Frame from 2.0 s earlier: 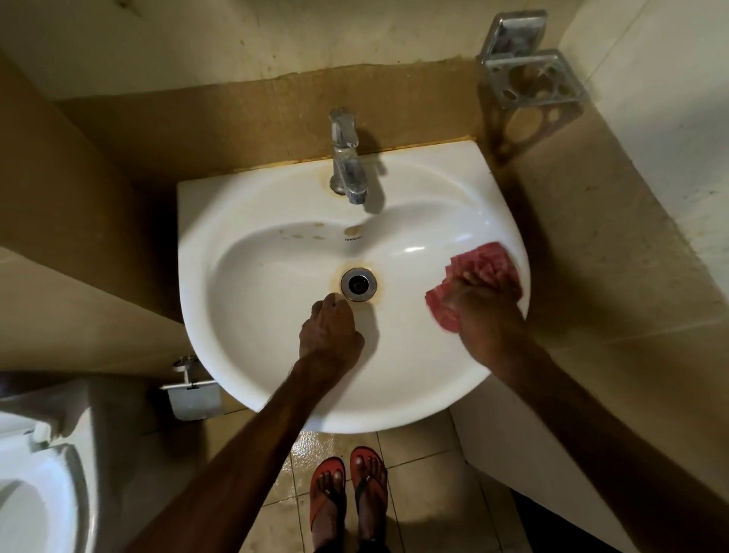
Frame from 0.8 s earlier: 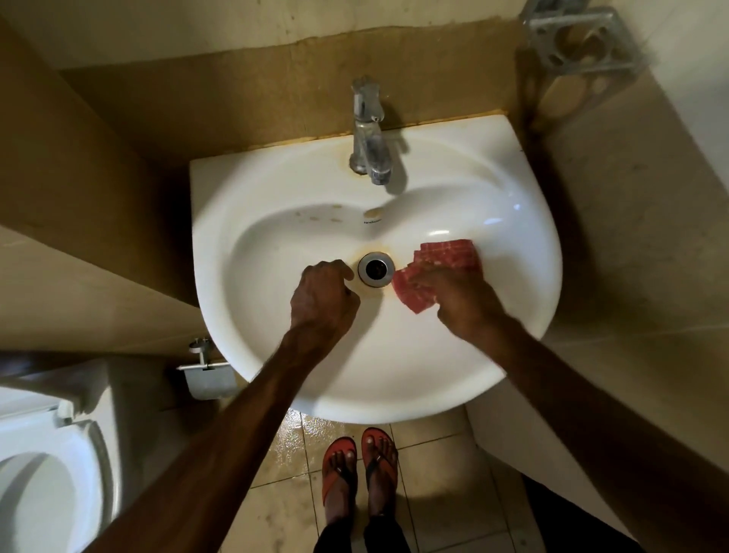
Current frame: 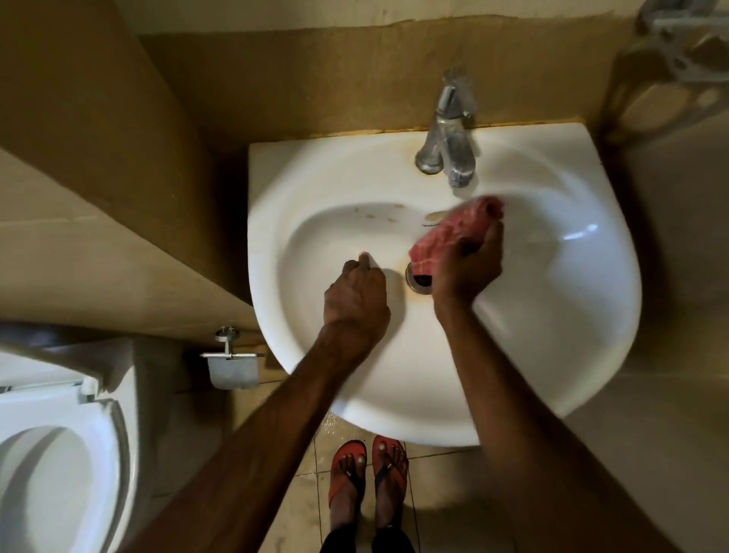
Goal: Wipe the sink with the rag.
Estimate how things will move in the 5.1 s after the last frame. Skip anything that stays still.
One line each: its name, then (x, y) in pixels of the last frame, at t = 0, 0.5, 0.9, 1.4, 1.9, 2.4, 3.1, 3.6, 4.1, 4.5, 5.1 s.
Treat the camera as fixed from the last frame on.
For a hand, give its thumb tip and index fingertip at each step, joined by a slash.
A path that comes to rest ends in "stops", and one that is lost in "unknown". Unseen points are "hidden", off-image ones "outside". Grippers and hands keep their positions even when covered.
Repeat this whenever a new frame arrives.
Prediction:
red plaid rag: (453, 234) (479, 235) (395, 239) (355, 239) (545, 214) (623, 240) (584, 205) (588, 222) (568, 167) (578, 195) (561, 178)
left hand: (363, 301)/(372, 282) (360, 290)/(370, 261) (365, 302)/(380, 266) (361, 317)/(356, 262) (407, 318)/(412, 278) (490, 299)/(494, 276) (489, 304)/(524, 251) (482, 285)/(529, 236) (484, 269)/(532, 235) (489, 262)/(533, 235) (491, 258)/(530, 233)
right hand: (469, 241)/(484, 218) (510, 237)/(514, 231) (417, 242)/(431, 235) (367, 244)/(375, 226) (581, 208)/(580, 210) (646, 236)/(660, 221) (573, 221)/(609, 172) (586, 233)/(613, 188) (570, 159)/(586, 126) (585, 194)/(603, 161) (570, 177)/(578, 145)

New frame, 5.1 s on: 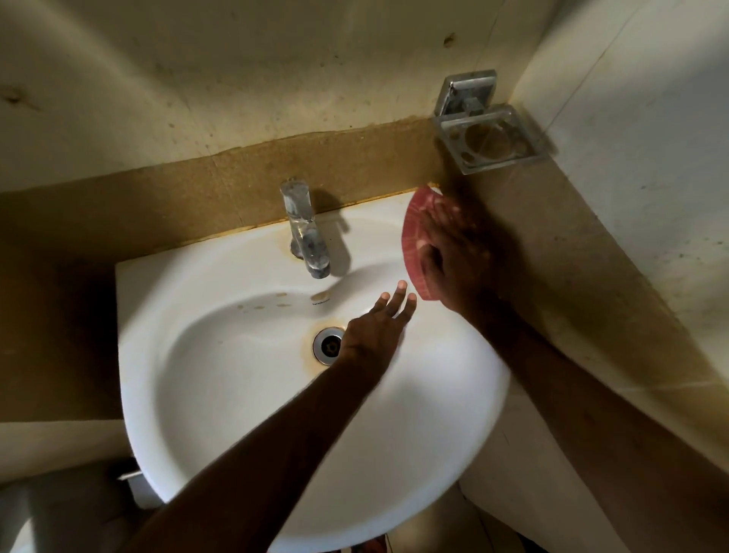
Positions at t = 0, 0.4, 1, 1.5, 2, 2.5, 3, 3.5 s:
red plaid rag: (425, 239) (419, 237) (399, 235) (393, 250) (369, 240) (372, 267) (349, 248) (350, 268)
left hand: (386, 320)/(415, 289) (384, 319)/(417, 290) (388, 321)/(415, 295) (390, 331)/(409, 304) (372, 343)/(392, 312) (374, 351)/(386, 329) (373, 351)/(388, 323) (372, 360)/(384, 332)
right hand: (431, 238)/(431, 209) (424, 240)/(417, 213) (397, 244)/(389, 215) (397, 266)/(385, 237) (366, 248)/(356, 215) (378, 289)/(367, 258) (335, 245)/(335, 211) (346, 274)/(334, 251)

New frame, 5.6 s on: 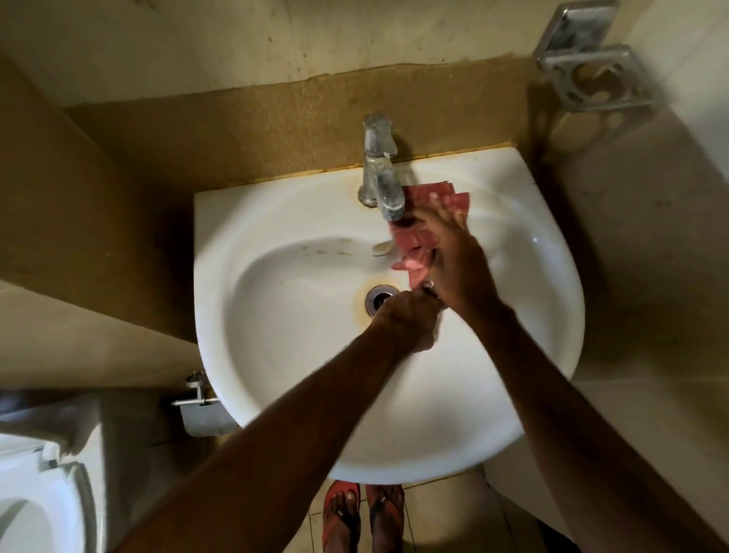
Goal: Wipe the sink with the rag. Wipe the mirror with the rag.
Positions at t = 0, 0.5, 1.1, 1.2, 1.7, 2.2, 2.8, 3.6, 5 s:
red plaid rag: (424, 226) (408, 220) (484, 197) (482, 204) (476, 206) (359, 260) (392, 294) hidden hidden
left hand: (428, 323)/(439, 302) (424, 323)/(424, 310) (432, 325)/(450, 281) (432, 325)/(449, 282) (429, 327)/(448, 283) (317, 340)/(324, 333) (310, 313)/(315, 315) unknown
right hand: (424, 242)/(414, 204) (408, 246)/(391, 216) (494, 185)/(494, 150) (491, 202)/(493, 162) (478, 216)/(473, 189) (382, 266)/(357, 230) (427, 296)/(409, 270) unknown

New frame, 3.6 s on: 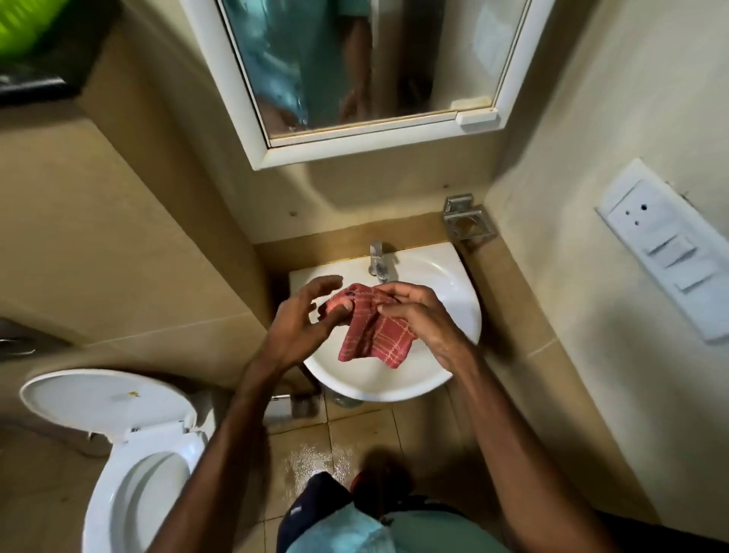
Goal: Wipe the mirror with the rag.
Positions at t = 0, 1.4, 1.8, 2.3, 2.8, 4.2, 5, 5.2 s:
red plaid rag: (371, 325) (239, 303) (249, 285) (258, 280) (277, 298) (260, 4) hidden hidden
left hand: (351, 305)/(346, 285) (200, 263)/(213, 281) (219, 222)/(231, 248) (212, 243)/(241, 253) (262, 306)/(280, 293) outside unknown
right hand: (378, 306)/(370, 293) (281, 273)/(285, 253) (277, 297)/(289, 283) (283, 283)/(297, 263) (259, 261)/(258, 246) (265, 2)/outside unknown

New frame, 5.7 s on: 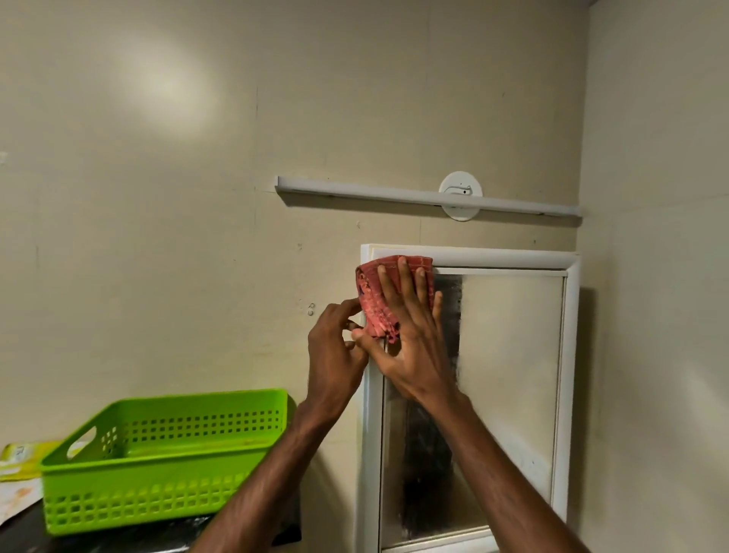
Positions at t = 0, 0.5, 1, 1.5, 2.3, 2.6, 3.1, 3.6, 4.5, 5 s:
red plaid rag: (391, 294) (401, 291) (491, 292) (546, 293) (442, 300) (551, 304) (427, 308) (410, 323) (536, 356) (446, 366)
left hand: (368, 330)/(370, 299) (374, 324)/(356, 279) (387, 331)/(381, 270) (387, 321)/(380, 271) (376, 332)/(376, 275) (387, 323)/(377, 276) (364, 343)/(379, 276) (363, 345)/(375, 282) (369, 383)/(382, 315) (370, 381)/(381, 315)
right hand: (358, 330)/(391, 270) (384, 311)/(399, 268) (479, 309)/(492, 272) (539, 302)/(553, 273) (434, 325)/(438, 284) (548, 316)/(556, 283) (419, 334)/(417, 295) (403, 355)/(399, 312) (528, 367)/(539, 337) (431, 386)/(439, 351)

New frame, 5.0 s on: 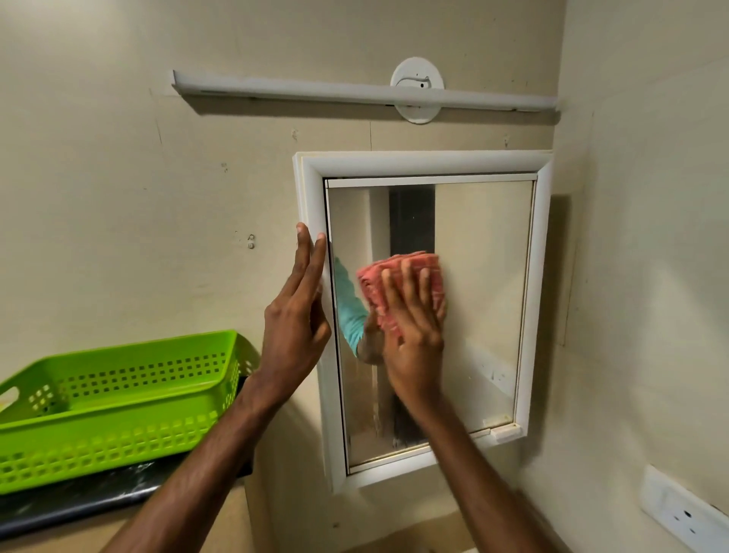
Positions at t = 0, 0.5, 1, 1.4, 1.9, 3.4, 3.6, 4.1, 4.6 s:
red plaid rag: (401, 290) (477, 286) (424, 305) (367, 317) (375, 379) (516, 369) (461, 391) (368, 417) (478, 410)
left hand: (314, 312)/(318, 238) (312, 313)/(316, 240) (316, 306)/(319, 238) (314, 319)/(319, 252) (349, 348)/(330, 287) (342, 355)/(335, 290) (343, 357)/(335, 289) (345, 360)/(334, 292) (340, 363)/(335, 296)
right hand: (387, 312)/(392, 274) (472, 301)/(481, 266) (409, 321)/(420, 288) (352, 339)/(352, 304) (372, 412)/(360, 374) (506, 384)/(520, 355) (450, 414)/(459, 380) (361, 461)/(346, 422) (480, 443)/(474, 403)

